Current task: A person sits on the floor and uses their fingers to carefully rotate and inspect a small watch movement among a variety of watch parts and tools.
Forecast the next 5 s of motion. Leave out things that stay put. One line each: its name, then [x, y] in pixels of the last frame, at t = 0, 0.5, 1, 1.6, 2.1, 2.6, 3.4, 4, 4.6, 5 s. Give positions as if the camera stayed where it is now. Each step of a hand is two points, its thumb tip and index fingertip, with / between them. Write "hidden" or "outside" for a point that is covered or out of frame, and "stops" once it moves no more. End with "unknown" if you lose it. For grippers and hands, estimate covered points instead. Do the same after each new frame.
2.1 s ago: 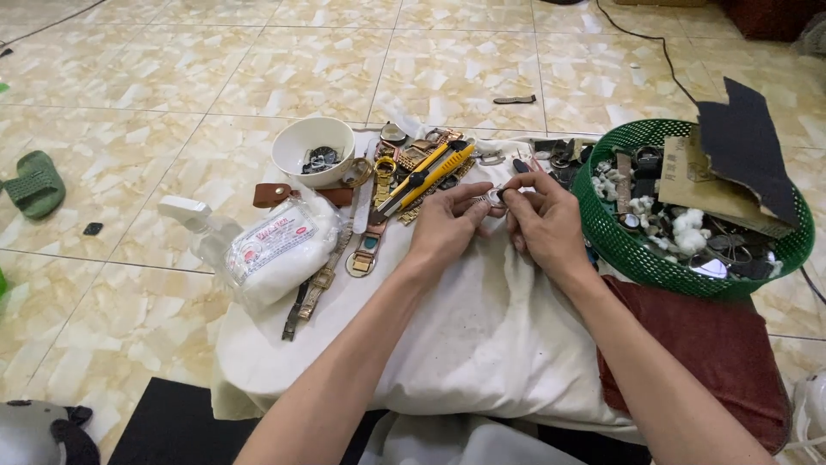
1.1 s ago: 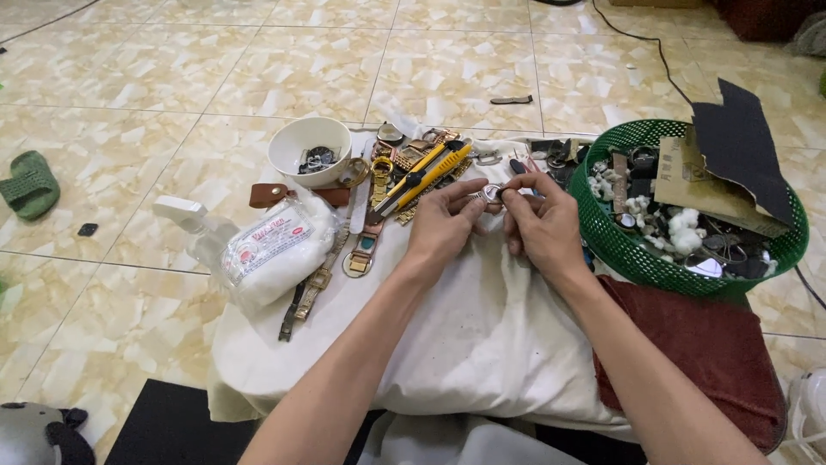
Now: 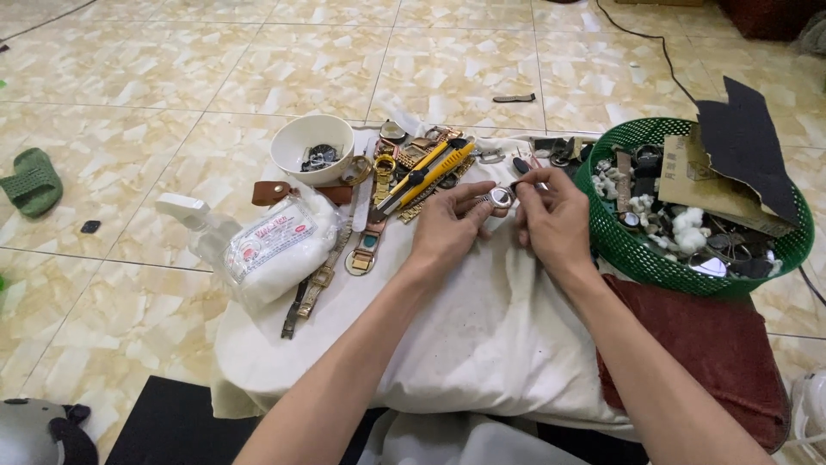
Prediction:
left hand: [489, 210]/[495, 186] [485, 206]/[493, 183] [488, 208]/[496, 186] [492, 212]/[491, 182] [492, 211]/[492, 181] [499, 214]/[495, 184] stops

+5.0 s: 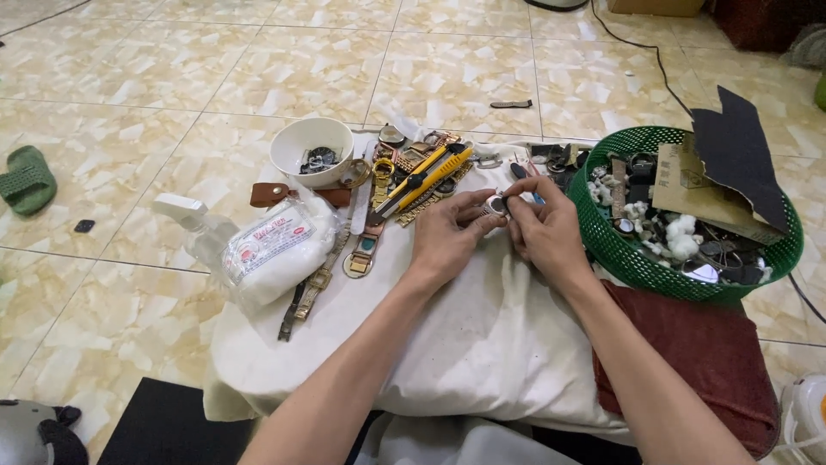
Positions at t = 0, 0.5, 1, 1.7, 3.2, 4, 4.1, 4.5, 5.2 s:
small dark sandpaper piece: [506, 199] [506, 196] [506, 193] [506, 196] [505, 204] [505, 199] [502, 203] [500, 208] [520, 188]
right hand: [514, 201]/[510, 194] [516, 195]/[510, 190] [513, 192]/[510, 187] [512, 194]/[509, 189] [509, 204]/[509, 193] [512, 201]/[508, 189] [508, 203]/[504, 193] [507, 210]/[504, 199] [521, 188]/[521, 177]

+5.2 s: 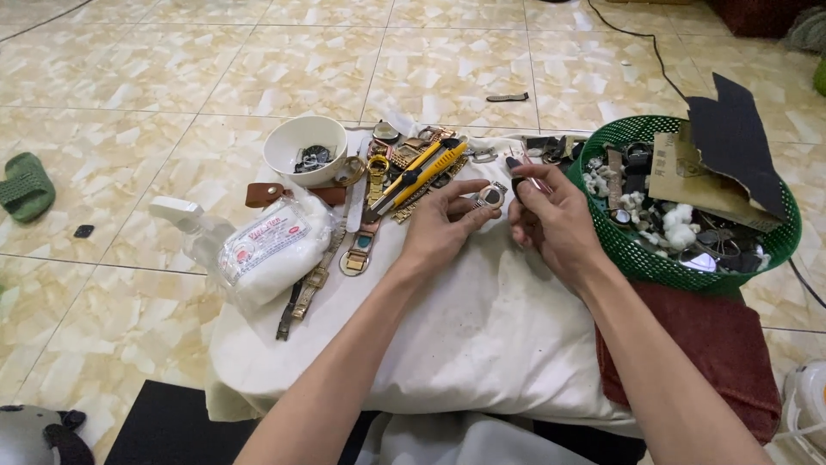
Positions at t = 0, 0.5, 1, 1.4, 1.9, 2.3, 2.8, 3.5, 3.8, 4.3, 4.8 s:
small dark sandpaper piece: [518, 183] [501, 200] [518, 182] [512, 184] [500, 196] [493, 199] [501, 196] [496, 194] [495, 196] [504, 199] [512, 190]
left hand: [498, 213]/[492, 184] [494, 217]/[500, 191] [498, 216]/[499, 188] [495, 217]/[488, 200] [497, 218]/[495, 205] [499, 220]/[496, 209] [497, 220]/[493, 206] stops
right hand: [519, 184]/[518, 172] [511, 201]/[509, 190] [523, 186]/[521, 174] [519, 187]/[516, 176] [508, 199]/[500, 190] [502, 204]/[494, 195] [509, 198]/[500, 190] [504, 202]/[495, 192] [502, 201]/[497, 196] [512, 202]/[503, 194] [517, 196]/[515, 195]

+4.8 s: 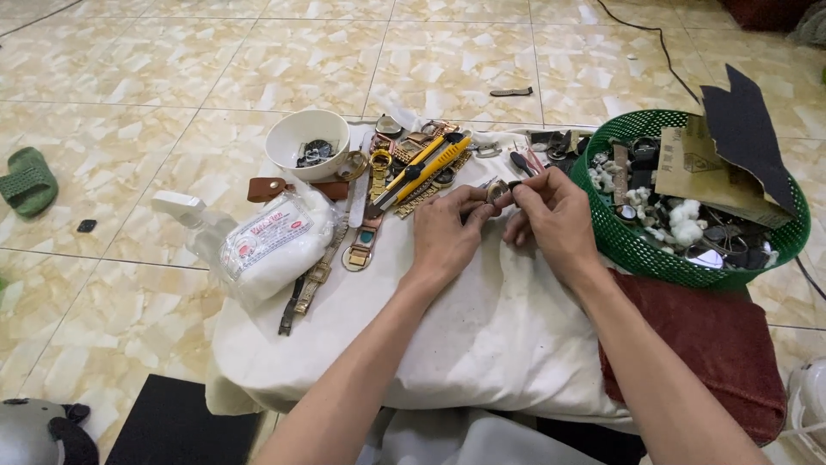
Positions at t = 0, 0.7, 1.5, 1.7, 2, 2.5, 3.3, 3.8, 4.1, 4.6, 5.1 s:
silver metal-band wristwatch: [497, 191] [495, 193] [497, 197] [499, 198] [501, 201] [500, 205] [500, 206] [498, 209] stops
small dark sandpaper piece: [514, 185] [503, 193] [503, 194] [504, 192] [503, 194] stops
right hand: [519, 191]/[517, 190] [514, 196]/[508, 177] [507, 199]/[506, 185] [509, 195]/[508, 185] [508, 195]/[507, 189] [507, 192]/[506, 187] [509, 198]/[506, 191] stops

